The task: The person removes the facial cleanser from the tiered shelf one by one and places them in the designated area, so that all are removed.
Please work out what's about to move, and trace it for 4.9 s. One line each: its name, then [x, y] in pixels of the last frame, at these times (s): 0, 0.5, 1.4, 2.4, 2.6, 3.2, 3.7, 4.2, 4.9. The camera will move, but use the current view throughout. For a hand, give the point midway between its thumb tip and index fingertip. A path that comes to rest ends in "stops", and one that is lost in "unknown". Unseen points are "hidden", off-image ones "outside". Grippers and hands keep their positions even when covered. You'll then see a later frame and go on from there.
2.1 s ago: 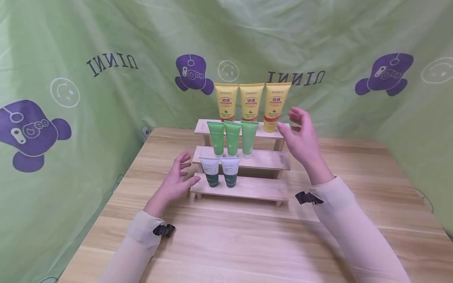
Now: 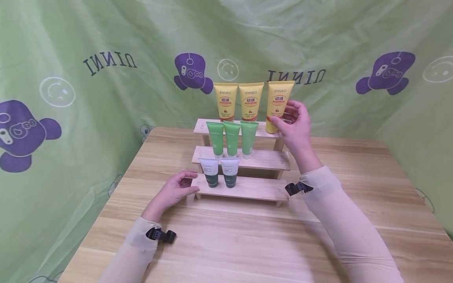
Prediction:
yellow facial cleanser tube: [278, 105] [287, 103] [311, 108] [313, 148] [312, 153] [308, 165] [306, 167] [306, 167] [296, 160]
right hand: [279, 108] [289, 106] [314, 110] [317, 147] [316, 152] [312, 163] [310, 165] [311, 166] [304, 131]

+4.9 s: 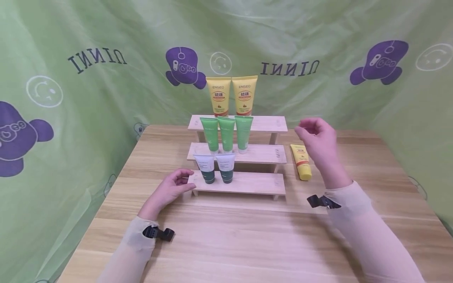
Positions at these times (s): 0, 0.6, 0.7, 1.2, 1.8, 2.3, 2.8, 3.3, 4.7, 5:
yellow facial cleanser tube: [243, 96] [243, 96] [243, 96] [245, 96] [245, 96] [251, 94] [274, 99] [309, 101] [315, 161] [314, 162]
right hand: [299, 124] [261, 109] [257, 107] [251, 102] [250, 102] [257, 100] [282, 102] [318, 103] [322, 160] [320, 161]

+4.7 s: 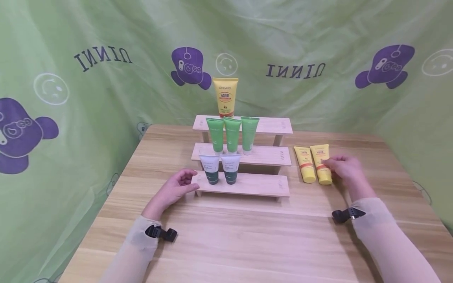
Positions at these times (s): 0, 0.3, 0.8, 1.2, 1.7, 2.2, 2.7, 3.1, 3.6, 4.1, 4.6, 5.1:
yellow facial cleanser tube: [226, 97] [226, 97] [226, 97] [226, 97] [226, 97] [226, 97] [226, 97] [226, 97] [226, 97] [226, 98] [232, 95] [245, 95]
right hand: [326, 162] [324, 164] [325, 164] [329, 160] [314, 139] [288, 127] [269, 112] [249, 105] [235, 103] [231, 101] [239, 97] [253, 96]

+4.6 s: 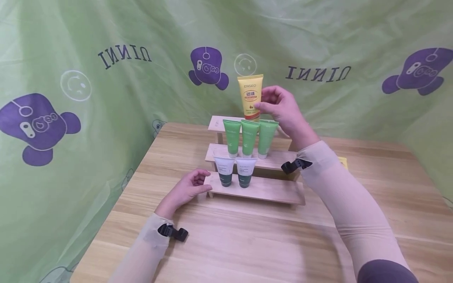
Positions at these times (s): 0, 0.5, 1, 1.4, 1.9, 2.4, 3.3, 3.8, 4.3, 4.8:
yellow facial cleanser tube: [251, 97] [265, 97] [285, 106] [309, 113] [341, 128] [364, 159] [377, 178] [373, 181] [374, 185] [374, 185]
right hand: [257, 99] [272, 99] [293, 102] [315, 108] [345, 124] [366, 150] [372, 168] [366, 170] [368, 173] [374, 166]

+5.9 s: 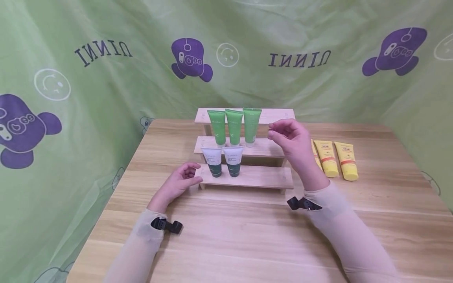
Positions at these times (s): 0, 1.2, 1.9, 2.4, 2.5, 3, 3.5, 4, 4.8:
light green cleanser tube: [251, 127] [251, 127] [259, 125] [280, 126] [287, 124] [320, 122] [358, 126] [375, 143] [364, 157]
right hand: [272, 130] [256, 126] [265, 124] [287, 123] [294, 122] [330, 121] [368, 124] [385, 139] [371, 151]

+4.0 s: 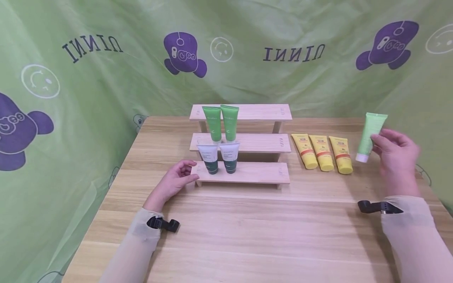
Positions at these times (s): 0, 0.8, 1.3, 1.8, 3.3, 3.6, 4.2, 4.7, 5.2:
light green cleanser tube: [369, 137] [358, 152] [355, 153] [352, 156] stops
green cleanser tube: [230, 123] [230, 123] [230, 123] [230, 123] [230, 123] [230, 122] [230, 122] [233, 122] [246, 122]
right hand: [379, 133] [365, 145] [361, 148] [361, 144] [240, 119] [235, 119] [234, 119] [237, 118] [250, 117]

